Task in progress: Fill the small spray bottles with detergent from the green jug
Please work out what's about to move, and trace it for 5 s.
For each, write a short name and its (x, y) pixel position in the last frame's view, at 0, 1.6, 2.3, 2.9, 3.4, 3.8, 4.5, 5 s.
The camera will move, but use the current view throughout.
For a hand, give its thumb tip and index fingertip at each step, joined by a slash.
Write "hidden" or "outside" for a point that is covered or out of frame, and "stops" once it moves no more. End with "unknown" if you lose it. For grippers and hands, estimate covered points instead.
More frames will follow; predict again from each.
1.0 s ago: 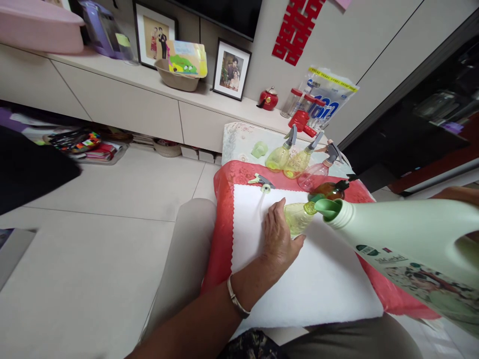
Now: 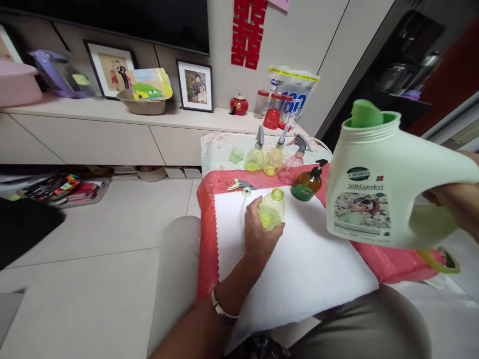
large green detergent jug: (385, 184) (364, 198) stops
white cloth with scalloped edge: (292, 264) (292, 264) (292, 264) (292, 264) (292, 264) (292, 264) (313, 257) (325, 255)
left hand: (278, 223)/(262, 198) (314, 272)/(292, 228) (313, 284)/(288, 235) (300, 317)/(300, 286) (259, 339)/(252, 342) (253, 328)/(249, 338) (267, 245)/(253, 242) (278, 297)/(290, 270)
right hand: (423, 176)/(422, 173) (437, 227)/(431, 204) (428, 225)/(427, 203) unknown

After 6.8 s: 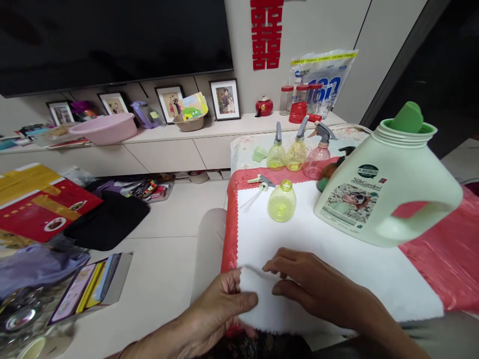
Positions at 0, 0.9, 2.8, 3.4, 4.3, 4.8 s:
small yellow translucent bottle: (282, 202) (282, 202) (285, 201) (289, 211) (308, 229) (308, 227)
grey and green spray head with tube: (262, 182) (263, 181) outside (434, 221) (365, 222) (347, 214)
left hand: (265, 297)/(267, 286) (256, 203)/(253, 209) (293, 216)/(283, 189) (284, 224)/(287, 194) (305, 248)/(306, 211) (316, 247)/(309, 208)
right hand: (276, 282)/(265, 275) (308, 238)/(298, 231) (471, 220)/(467, 202) unknown

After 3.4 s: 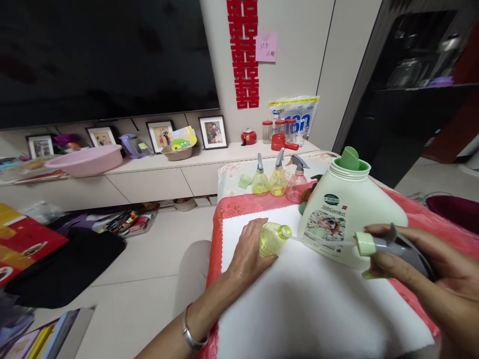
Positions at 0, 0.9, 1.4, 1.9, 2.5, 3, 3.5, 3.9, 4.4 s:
small yellow translucent bottle: (272, 239) (293, 258) (291, 256) (285, 255) (283, 261) (284, 268) (281, 268) (281, 266) (283, 264)
grey and green spray head with tube: (390, 243) (334, 249) (319, 241) (308, 239) (293, 240) (289, 245) (282, 246) (280, 243) (279, 241)
left hand: (269, 254)/(270, 222) (292, 280)/(288, 238) (301, 278)/(290, 236) (294, 247)/(293, 238) (279, 245)/(285, 237) (273, 248)/(279, 235) (277, 254)/(280, 240) (279, 251)/(280, 237) (274, 245)/(281, 237)

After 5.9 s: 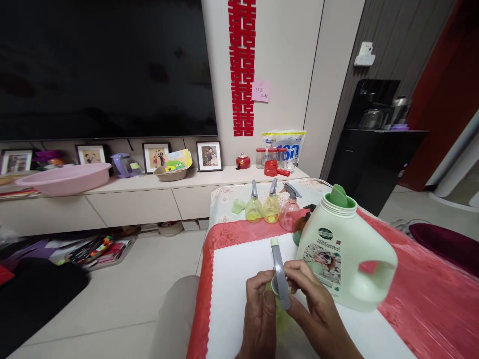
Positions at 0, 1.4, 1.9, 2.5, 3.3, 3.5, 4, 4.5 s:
left hand: (269, 288)/(274, 278) (285, 291)/(275, 285) (288, 291)/(283, 284) (290, 303)/(285, 283) (288, 302)/(282, 273) (285, 300)/(277, 270) (294, 299)/(280, 271) (290, 300)/(285, 269)
right hand: (282, 293)/(275, 278) (276, 299)/(279, 281) (265, 307)/(266, 284) (269, 311)/(269, 288) (270, 313)/(265, 289) (269, 310)/(265, 288) (270, 307)/(268, 295) (269, 311)/(261, 291)

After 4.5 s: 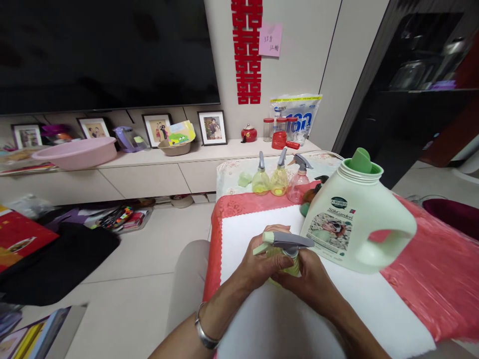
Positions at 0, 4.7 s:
small yellow translucent bottle: (287, 266) (392, 179)
grey and green spray head with tube: (287, 240) (406, 155)
left hand: (297, 261)/(292, 236) (285, 229)/(283, 219)

